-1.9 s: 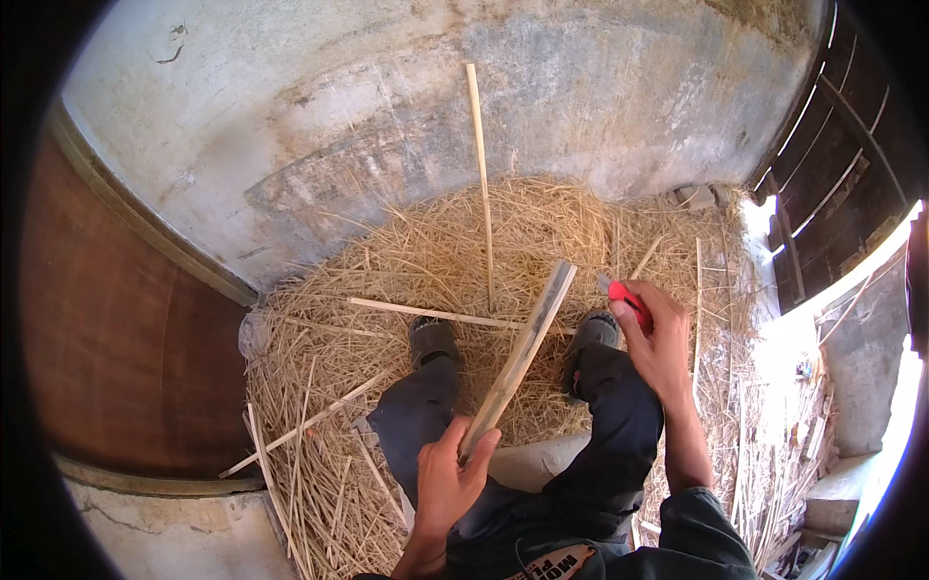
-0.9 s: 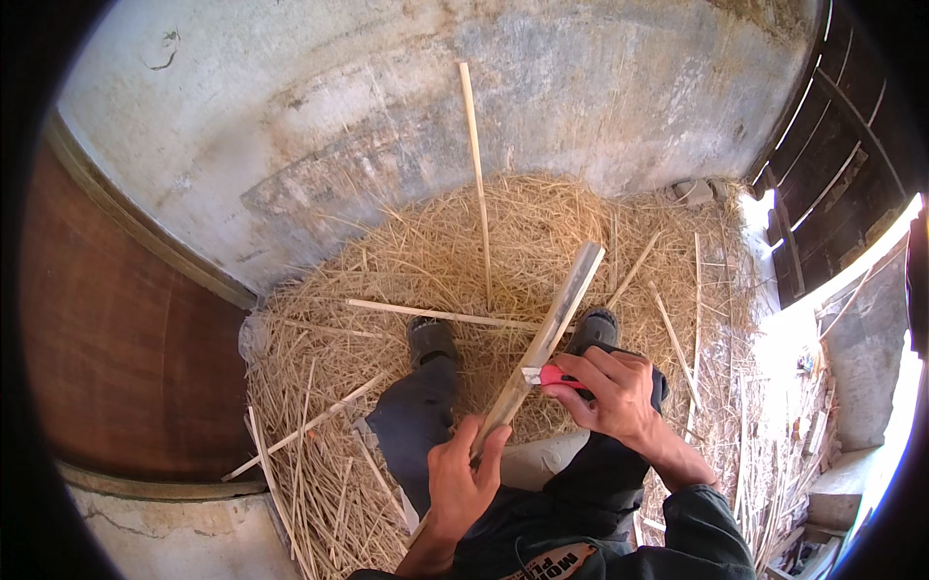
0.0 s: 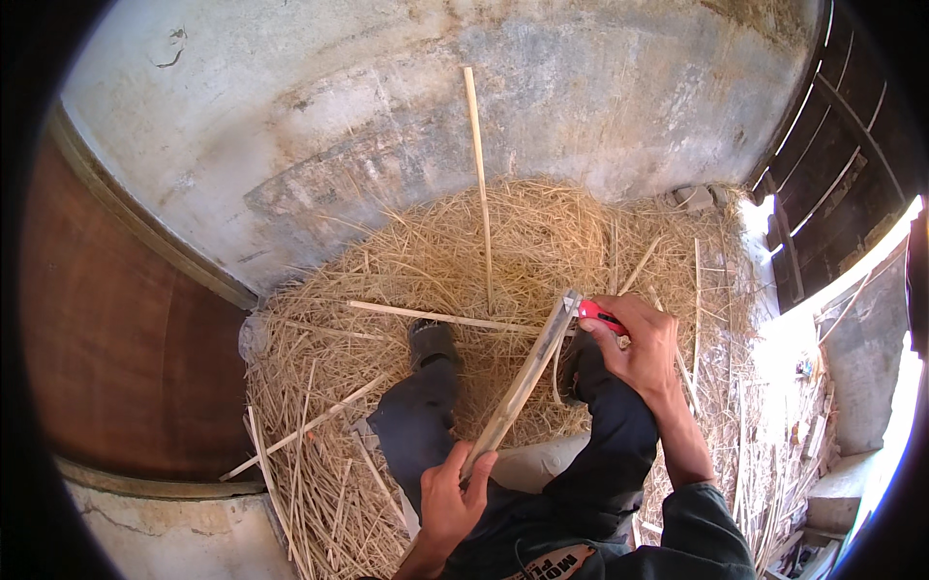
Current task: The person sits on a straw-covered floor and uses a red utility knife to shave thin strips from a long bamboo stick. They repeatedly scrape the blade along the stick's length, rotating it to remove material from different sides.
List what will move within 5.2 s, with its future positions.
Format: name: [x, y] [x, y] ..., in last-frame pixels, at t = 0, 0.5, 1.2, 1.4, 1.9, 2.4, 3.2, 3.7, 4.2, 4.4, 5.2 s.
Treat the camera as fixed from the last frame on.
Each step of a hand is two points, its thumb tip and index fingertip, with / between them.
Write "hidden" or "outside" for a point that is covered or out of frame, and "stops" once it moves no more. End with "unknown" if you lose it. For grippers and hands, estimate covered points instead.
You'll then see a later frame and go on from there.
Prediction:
wide bamboo stick: [509, 406] [481, 417] [528, 395] [526, 391] [518, 373] [522, 372] [488, 404] [478, 360] [532, 343] [529, 326] [539, 334]
red utility knife: [599, 316] [668, 268] [623, 316] [621, 317] [563, 372] [559, 374] [605, 318] [577, 327] [593, 367] [588, 356] [588, 313]
left hand: [492, 451]/[483, 459] [469, 459]/[465, 466] [511, 433]/[509, 437] [507, 429]/[506, 439] [504, 409]/[506, 425] [509, 413]/[507, 427] [475, 442]/[481, 456] [476, 380]/[480, 391] [525, 343]/[533, 352] [531, 328]/[537, 334] [534, 341]/[543, 366]
right hand: [586, 322]/[594, 304] [663, 268]/[663, 264] [575, 332]/[573, 320] [579, 328]/[576, 315] [546, 387]/[554, 361] [547, 386]/[558, 362] [596, 324]/[600, 304] [578, 340]/[576, 308] [593, 379]/[581, 348] [590, 372]/[585, 350] [575, 330]/[580, 303]

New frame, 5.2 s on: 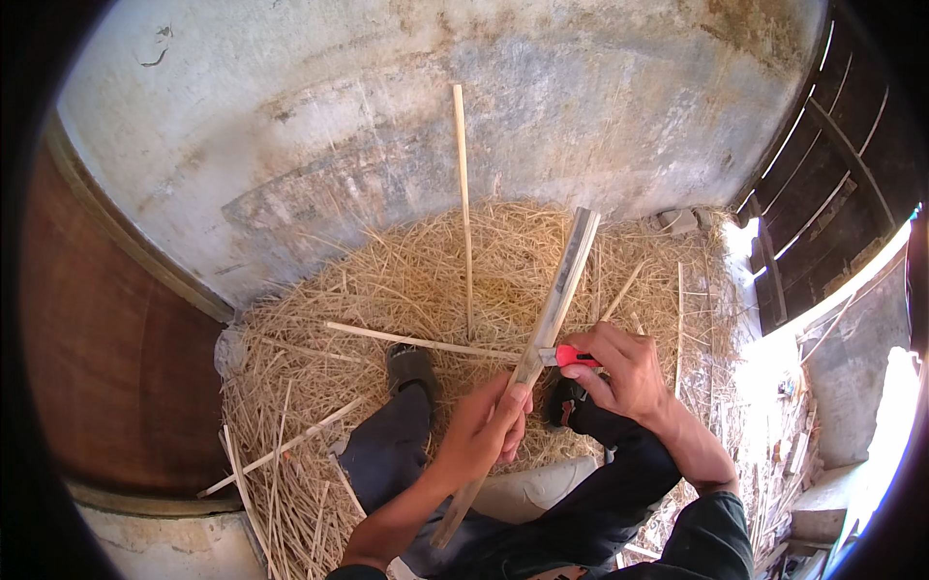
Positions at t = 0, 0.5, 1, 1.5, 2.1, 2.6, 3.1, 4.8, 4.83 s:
wide bamboo stick: [524, 377] [503, 377] [515, 423] [505, 390] [498, 391] [516, 422] [499, 389] [501, 380] [500, 380]
red utility knife: [576, 357] [547, 360] [649, 262] [551, 369] [543, 362] [649, 262] [543, 369] [537, 375] [536, 376]
left hand: [519, 385]/[528, 408] [502, 381]/[508, 400] [517, 418]/[513, 437] [505, 401]/[508, 423] [508, 396]/[494, 407] [528, 418]/[512, 423] [518, 396]/[496, 400] [520, 392]/[501, 392] [520, 392]/[502, 392]
right hand: [562, 373]/[569, 346] [538, 376]/[543, 348] [639, 267]/[642, 259] [540, 385]/[545, 358] [535, 376]/[540, 356] [634, 268]/[637, 259] [534, 381]/[538, 361] stops

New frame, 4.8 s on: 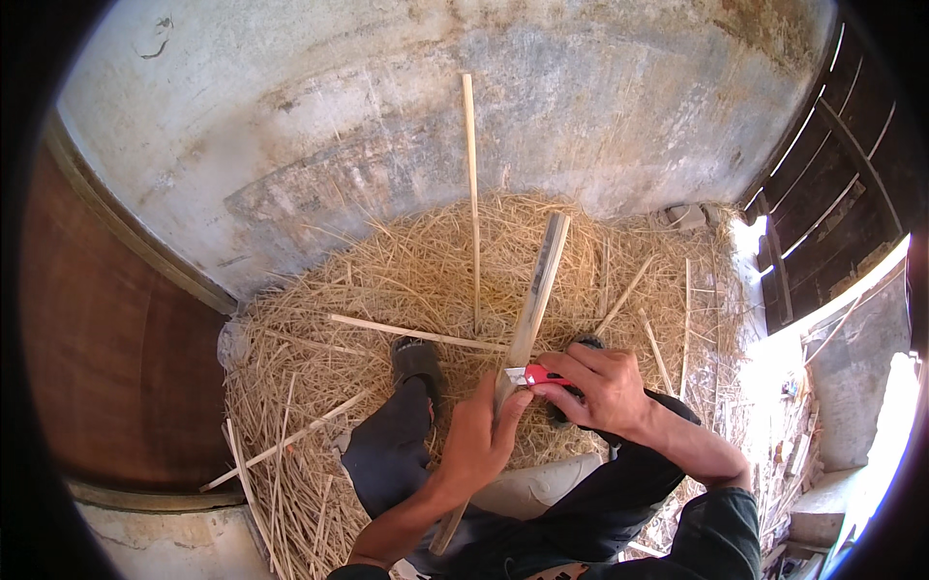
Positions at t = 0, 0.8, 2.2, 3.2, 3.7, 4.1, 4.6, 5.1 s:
wide bamboo stick: [508, 380] [516, 400] [513, 376] [517, 400] [511, 396] [512, 379] [507, 382] [513, 422]
red utility knife: [546, 376] [606, 327] [548, 370] [619, 296] [638, 284] [553, 361] [548, 359] [667, 260]
left hand: [528, 392]/[510, 392] [536, 405]/[533, 408] [510, 389]/[521, 401] [521, 405]/[515, 414] [511, 404]/[523, 401] [508, 393]/[523, 384] [506, 396]/[505, 376] [517, 435]/[512, 416]
right hand: [541, 388]/[544, 365] [600, 330]/[606, 327] [540, 385]/[545, 360] [601, 299]/[611, 280] [625, 288]/[631, 274] [543, 376]/[552, 354] [537, 374]/[548, 352] [657, 262]/[658, 260]

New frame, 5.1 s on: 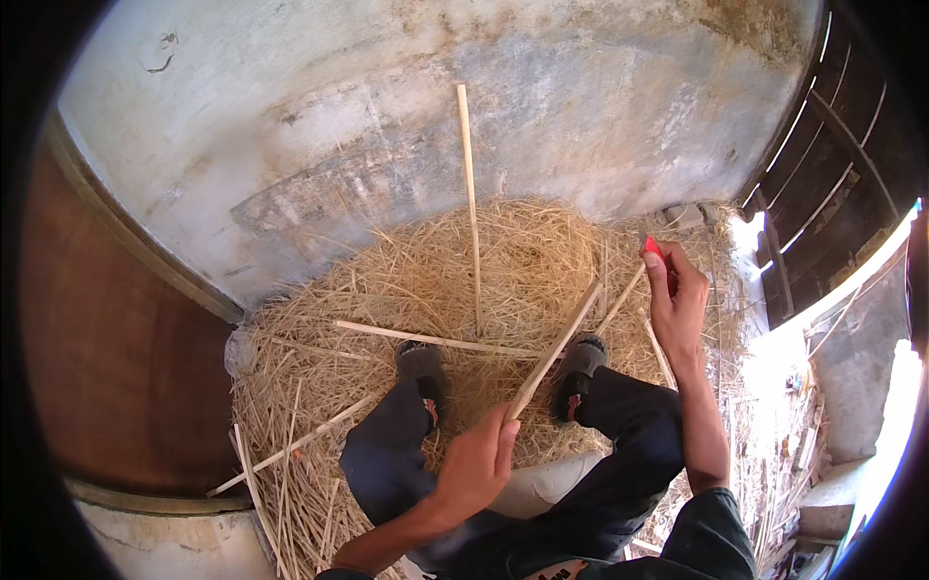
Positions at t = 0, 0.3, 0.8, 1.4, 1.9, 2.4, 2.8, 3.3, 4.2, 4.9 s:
wide bamboo stick: [511, 415] [481, 417] [506, 411] [503, 439] [500, 430] [509, 422] [510, 448] [511, 430] [503, 466] [506, 430]
red utility knife: [655, 254] [580, 362] [548, 396] [605, 329] [563, 395] [546, 409] [631, 317] [554, 413] [656, 306] [544, 414]
left hand: [515, 427]/[510, 410] [487, 430]/[483, 409] [510, 426]/[504, 403] [501, 455]/[497, 432] [494, 448]/[505, 432] [502, 439]/[509, 422] [498, 470]/[512, 457] [495, 449]/[522, 445] [482, 491]/[506, 491] [494, 451]/[508, 457]
right hand: [645, 256]/[647, 254] [566, 376]/[573, 353] [534, 411]/[545, 385] [593, 333]/[596, 321] [549, 408]/[559, 385] [531, 424]/[544, 400] [617, 322]/[625, 310] [541, 425]/[550, 402] [641, 310]/[645, 295] [533, 427]/[545, 404]

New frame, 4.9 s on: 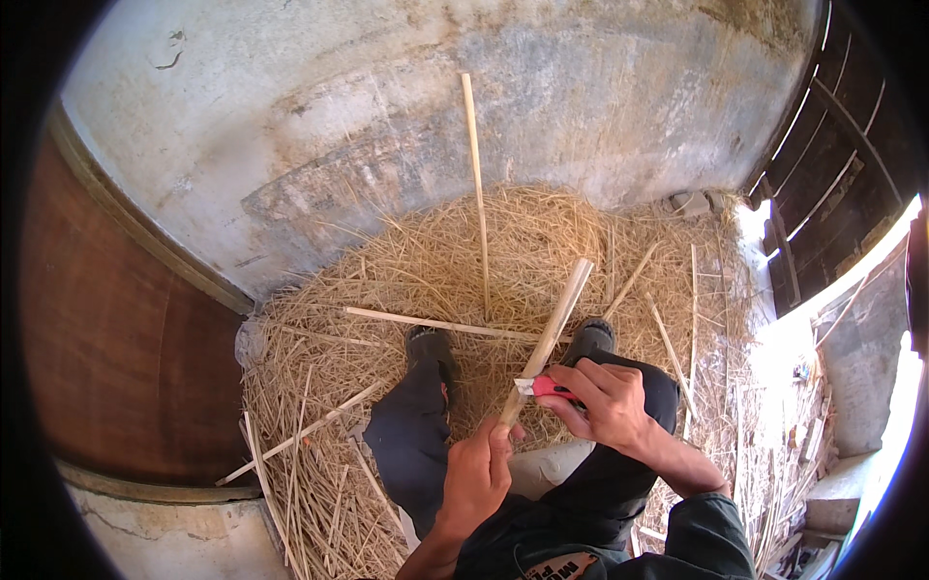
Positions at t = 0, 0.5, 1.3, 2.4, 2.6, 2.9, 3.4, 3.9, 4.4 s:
wide bamboo stick: [514, 403] [511, 406] [512, 405] [520, 451] [501, 428] [515, 406] [516, 404] [507, 415] [513, 454]
red utility knife: [552, 387] [552, 382] [555, 388] [672, 269] [624, 322] [560, 388] [554, 394] [557, 386] [667, 263]
left hand: [502, 423]/[516, 432] [497, 433]/[508, 439] [489, 429]/[506, 453] [496, 471]/[506, 499] [483, 444]/[497, 476] [491, 431]/[508, 462] [492, 436]/[506, 465] [482, 445]/[495, 474] [485, 473]/[499, 502]
right hand: [541, 401]/[553, 377] [541, 396]/[552, 373] [542, 403]/[553, 380] [661, 269]/[665, 260] [609, 329]/[614, 312] [546, 403]/[555, 379] [543, 408]/[552, 381] [544, 400]/[556, 376] [656, 263]/[661, 255]

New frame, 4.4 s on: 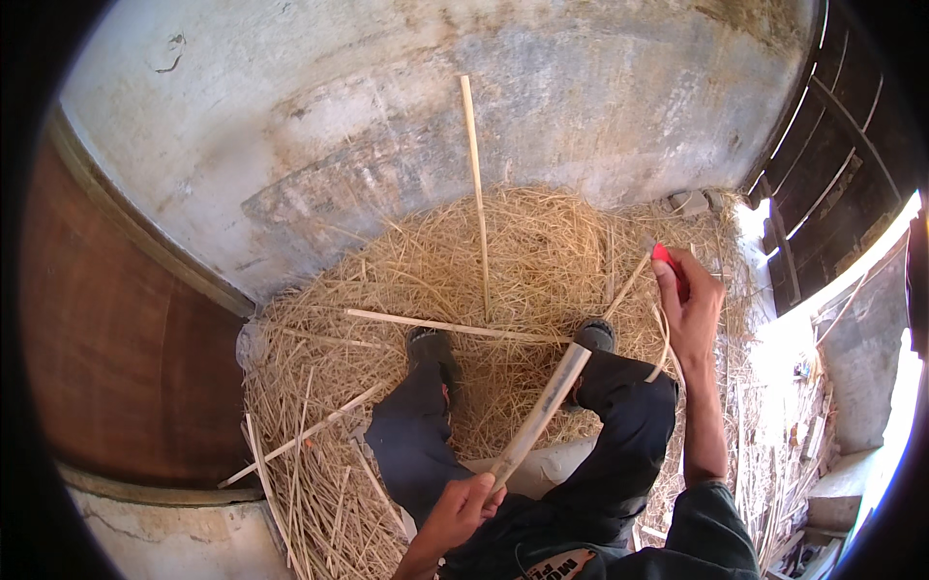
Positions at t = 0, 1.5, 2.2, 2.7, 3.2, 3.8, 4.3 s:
wide bamboo stick: [514, 454] [504, 391] [518, 389] [512, 388] [509, 434] [512, 396] [513, 408]
red utility knife: [666, 262] [572, 375] [546, 397] [540, 396] [635, 285] [541, 401] [571, 378]
left hand: [487, 472]/[501, 501] [497, 405]/[501, 432] [534, 419]/[519, 406] [524, 407]/[505, 407] [520, 446]/[498, 452] [525, 412]/[497, 413] [526, 419]/[499, 421]
right hand: [655, 263]/[660, 254] [550, 393]/[556, 359] [536, 413]/[537, 380] [535, 406]/[535, 380] [614, 295]/[623, 276] [535, 413]/[537, 385] [558, 385]/[563, 364]

